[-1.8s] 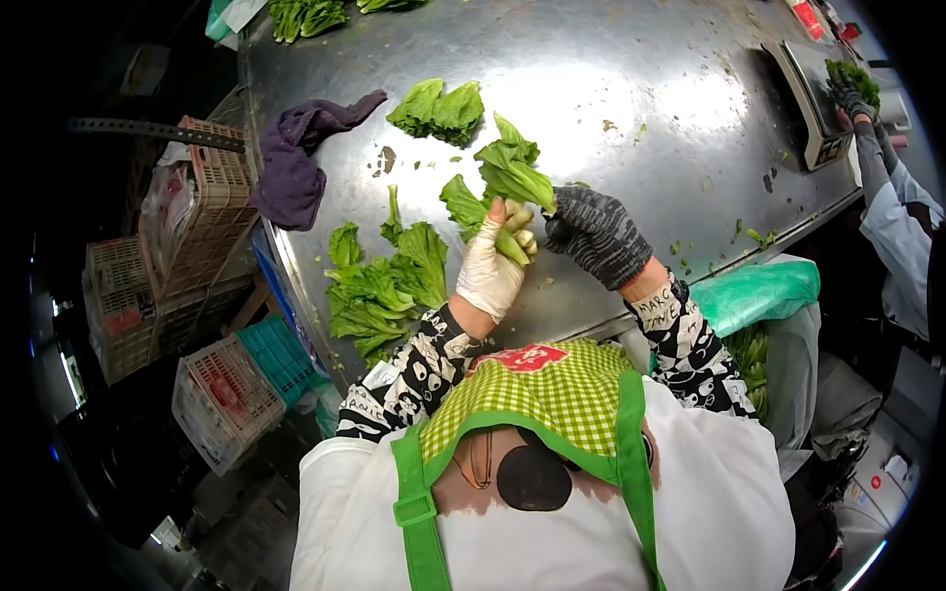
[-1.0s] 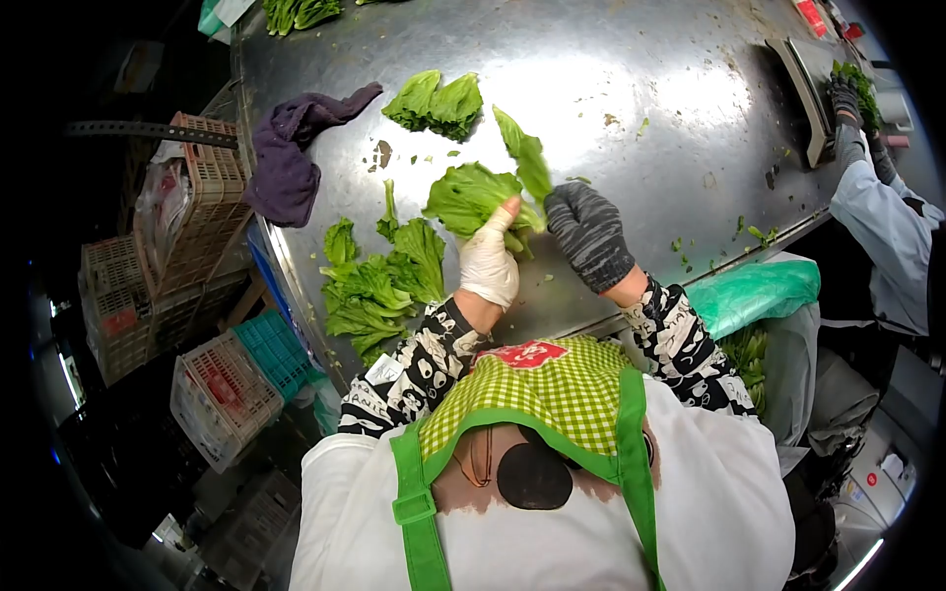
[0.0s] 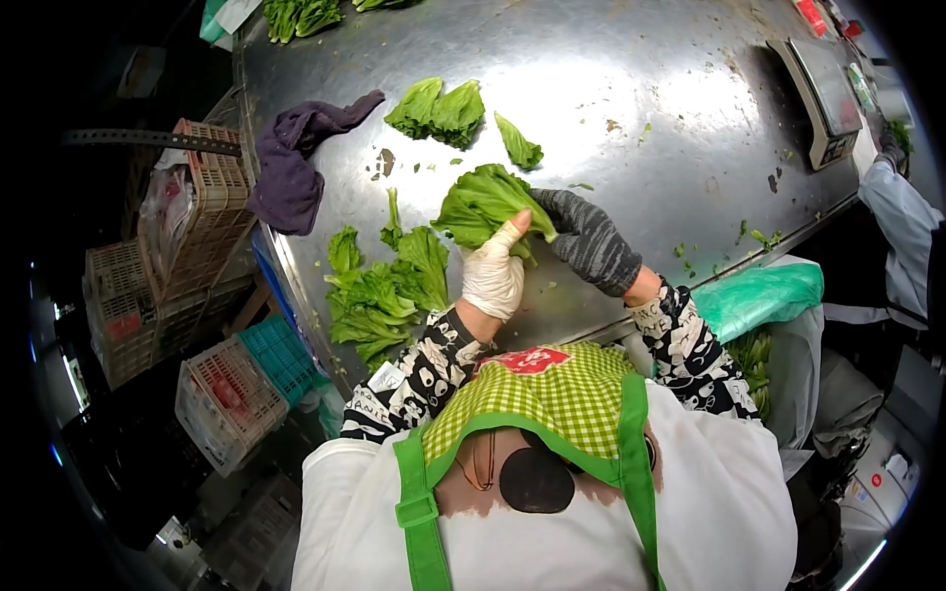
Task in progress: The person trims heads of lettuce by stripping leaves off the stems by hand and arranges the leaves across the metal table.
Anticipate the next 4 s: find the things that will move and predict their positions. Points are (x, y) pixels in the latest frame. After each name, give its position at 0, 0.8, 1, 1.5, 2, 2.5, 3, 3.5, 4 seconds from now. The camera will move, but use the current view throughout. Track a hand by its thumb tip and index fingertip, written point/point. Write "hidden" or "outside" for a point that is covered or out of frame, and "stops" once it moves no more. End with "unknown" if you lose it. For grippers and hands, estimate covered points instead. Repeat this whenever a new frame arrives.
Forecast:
pair of small lettuce heads: (491, 205) (677, 104) (694, 119) stops
large lettuce head: (458, 114) (458, 114) (458, 114) (458, 114) (468, 147) (482, 197) (461, 222) (509, 195) (493, 202)
left hand: (520, 216)/(514, 202) (589, 240)/(574, 183) (547, 247)/(541, 225) (464, 260)/(445, 231) (454, 199)/(481, 204) (493, 204)/(499, 191) (468, 211)/(481, 208) (479, 211)/(513, 204) (493, 211)/(503, 207)
right hand: (543, 234)/(532, 195) (671, 133)/(672, 132) (707, 134)/(732, 123) (489, 81)/(467, 64) (511, 158)/(511, 129) (537, 213)/(532, 208) (543, 221)/(549, 186) (549, 225)/(537, 218) (535, 232)/(536, 206)

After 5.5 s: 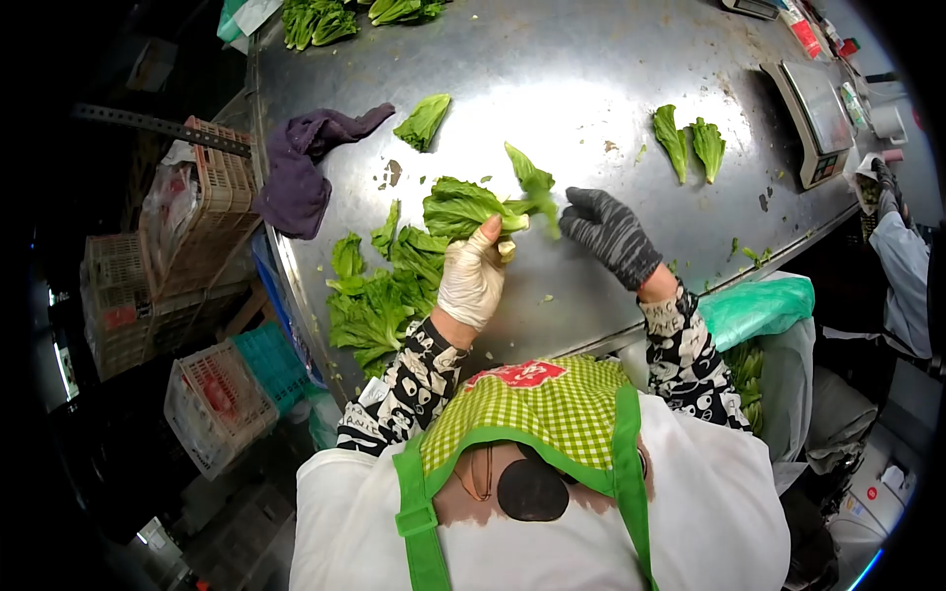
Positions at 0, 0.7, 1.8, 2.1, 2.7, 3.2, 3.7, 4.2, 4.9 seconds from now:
large lettuce head: (467, 210) (664, 142) stops
small lettuce head: (423, 121) (423, 112) (506, 195) (502, 210) (495, 222) (489, 217) (533, 167) (529, 170) (556, 147)
left hand: (488, 217)/(498, 210) (436, 113)/(393, 109) (526, 213)/(518, 186) (516, 209)/(511, 193) (504, 212)/(510, 212) (491, 205)/(501, 205) (491, 203)/(516, 204) (524, 205)/(528, 204) (554, 222)/(560, 215)
right hand: (567, 218)/(568, 198) (665, 179)/(675, 169) (557, 197)/(552, 191) (571, 190)/(561, 192) (549, 221)/(551, 210) (537, 239)/(533, 211) (570, 200)/(556, 211) (568, 198)/(557, 212) (574, 187)/(563, 196)

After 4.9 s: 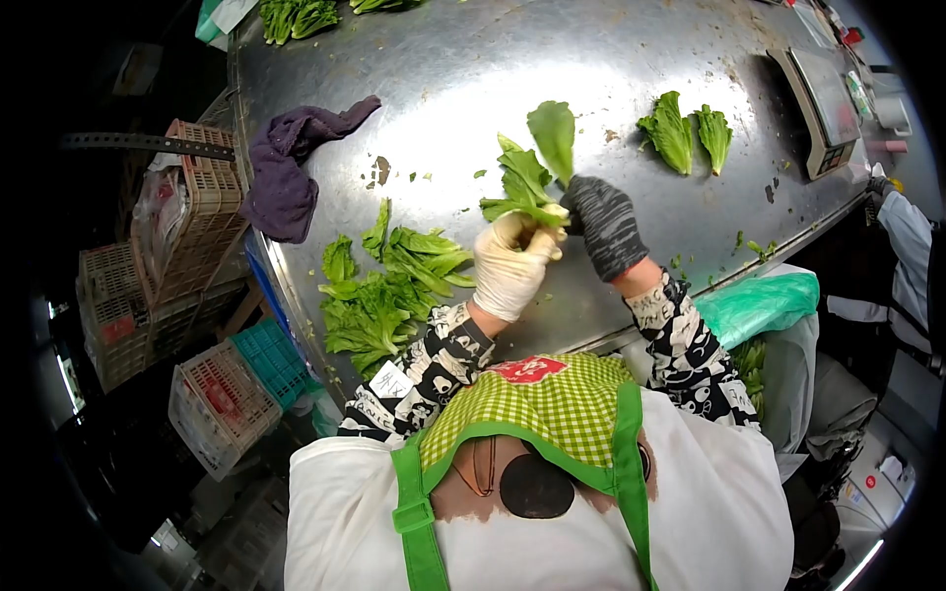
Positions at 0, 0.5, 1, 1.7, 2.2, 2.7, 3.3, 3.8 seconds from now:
small lettuce head: (553, 140) (676, 128) (674, 143) stops
pile of loose lettuce leaves: (384, 294) (384, 294) (393, 286) (355, 341) (249, 352) (259, 338) stops
narrow lettuce leaf: (511, 151) (511, 151) (503, 178) hidden hidden hidden hidden hidden
broad lettuce leaf: (521, 247) (521, 247) (521, 247) (521, 247) (521, 247) (487, 274) (533, 289) (413, 330)
small lettuce leaf: hidden (575, 278) (575, 278) (575, 278) (557, 280) (530, 302) (526, 299) hidden
handful of torn lettuce leaves: hidden hidden hidden (377, 238) (377, 238) (401, 233) (442, 226) (395, 378)
left hand: (553, 224)/(558, 217) (545, 292)/(522, 261) (371, 302)/(317, 306) (340, 320)/(329, 311) (240, 332)/(215, 330) (403, 252)/(376, 209) (419, 227)/(426, 222) (389, 395)/(383, 379)
right hand: (573, 184)/(562, 193) (676, 145)/(671, 151) (520, 198)/(528, 172) (384, 333)/(372, 293) (574, 254)/(573, 245) (473, 307)/(472, 277) (524, 317)/(528, 304) (405, 365)/(405, 346)

